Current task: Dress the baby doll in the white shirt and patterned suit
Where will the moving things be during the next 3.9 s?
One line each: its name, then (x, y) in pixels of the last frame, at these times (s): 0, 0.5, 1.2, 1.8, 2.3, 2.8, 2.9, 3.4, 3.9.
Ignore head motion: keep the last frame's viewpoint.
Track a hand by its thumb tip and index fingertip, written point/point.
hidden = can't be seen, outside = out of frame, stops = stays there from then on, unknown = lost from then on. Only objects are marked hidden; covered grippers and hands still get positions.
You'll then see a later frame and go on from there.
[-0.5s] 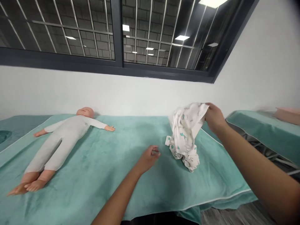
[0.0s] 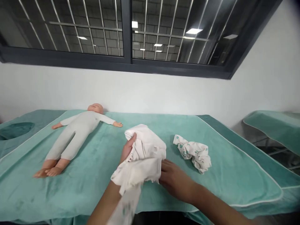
white baby shirt with printed sleeves: (142, 159) (115, 170) (128, 176) (126, 181) (125, 147) (132, 155) (135, 159) (134, 148) (134, 147)
left hand: (145, 138)/(148, 136) (106, 134)/(108, 127) (127, 151)/(130, 147) (128, 158)/(128, 157) (91, 144)/(98, 138) (91, 139)/(92, 133) (96, 140)/(95, 136) (112, 130)/(110, 130) (103, 136)/(102, 137)

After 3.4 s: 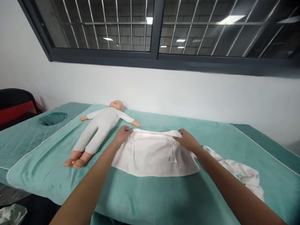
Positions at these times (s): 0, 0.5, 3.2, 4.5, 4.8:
left hand: (132, 131)/(129, 129) (122, 135)/(121, 136) unknown
right hand: (177, 136)/(179, 132) (192, 139)/(192, 141) (157, 153)/(154, 146) (150, 139)/(150, 135) (163, 158)/(163, 157)

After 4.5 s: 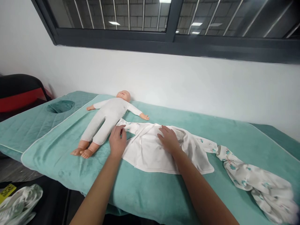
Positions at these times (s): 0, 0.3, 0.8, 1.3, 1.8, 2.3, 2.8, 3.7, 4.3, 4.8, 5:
white baby shirt with printed sleeves: (159, 150) (162, 148) (162, 150) (164, 155) (165, 146) (165, 142) stops
left hand: (123, 129)/(126, 126) (143, 161)/(149, 156) (141, 170)/(145, 169) (143, 134)/(145, 132) (148, 118)/(148, 119) (171, 128)/(172, 127) (185, 136)/(187, 133) (187, 137)/(189, 137) (183, 140)/(192, 137) (190, 148)/(195, 151) (201, 160)/(201, 160)
right hand: (160, 134)/(159, 129) (175, 156)/(174, 155) (199, 178)/(196, 177) (204, 146)/(202, 142) (202, 130)/(202, 132) (197, 126)/(197, 125) (209, 127)/(211, 131) (212, 127)/(213, 128) (193, 130)/(190, 126) (193, 128)/(191, 127) (188, 131)/(188, 131)

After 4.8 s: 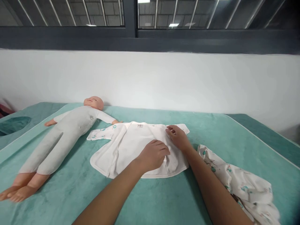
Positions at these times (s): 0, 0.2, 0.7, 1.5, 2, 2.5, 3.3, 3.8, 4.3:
white baby shirt with printed sleeves: (139, 150) (139, 150) (139, 148) (147, 147) (151, 145) stops
left hand: (164, 155)/(170, 156) (174, 168)/(175, 168) (179, 175)/(180, 178) (99, 156)/(96, 150) (91, 157)/(92, 150) (76, 167)/(79, 153) (86, 153)/(93, 147) (90, 135)/(95, 131) (90, 138)/(93, 134)
right hand: (168, 129)/(167, 128) (164, 133)/(165, 133) (169, 130)/(167, 128) (154, 144)/(154, 133) (111, 140)/(114, 132) (111, 137)/(115, 128) (107, 140)/(112, 130) (108, 140)/(112, 130) (104, 143)/(105, 133)

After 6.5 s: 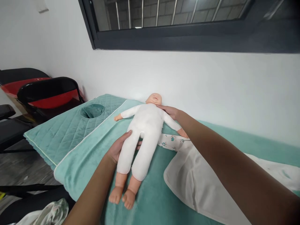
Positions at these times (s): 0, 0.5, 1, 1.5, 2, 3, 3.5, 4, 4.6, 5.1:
baby doll: (146, 124) (227, 156) (277, 186) (261, 184) (268, 185) (263, 183) (260, 182) (255, 179) (252, 177) (252, 177)
white baby shirt with printed sleeves: (199, 178) (199, 178) (199, 178) (219, 199) (212, 190) (211, 190) (208, 189) (220, 198) (239, 205) (236, 205)
left hand: (133, 132)/(142, 137) (219, 178)/(212, 163) (271, 209)/(250, 189) (217, 178)/(220, 171) (195, 156)/(191, 149) (187, 151)/(188, 150) (188, 148)/(186, 149) (208, 154)/(204, 154) (225, 166)/(219, 161) (227, 170)/(221, 163)
right hand: (156, 106)/(151, 109) (227, 117)/(212, 122) unknown

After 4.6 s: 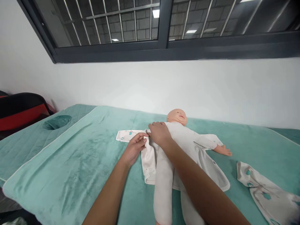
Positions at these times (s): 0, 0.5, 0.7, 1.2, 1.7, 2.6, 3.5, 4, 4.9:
baby doll: (175, 145) (175, 145) (175, 145) (174, 146) (176, 144) (169, 142) (168, 144) (166, 144) (166, 145)
white baby shirt with printed sleeves: (149, 161) (148, 162) (149, 161) (148, 159) (151, 159) (155, 131) (160, 138) (158, 146) (159, 149)
left hand: (147, 139)/(148, 137) (150, 142)/(150, 139) (151, 141)/(152, 139) (145, 139)/(142, 133) (152, 136)/(152, 135) (177, 137)/(180, 134) (172, 164)/(164, 142) (149, 169)/(151, 167) (154, 168)/(158, 168)
right hand: (148, 131)/(151, 131) (152, 134)/(151, 131) (151, 131)/(150, 130) (174, 123)/(173, 123) (189, 132)/(184, 142) (175, 138)/(174, 133) stops

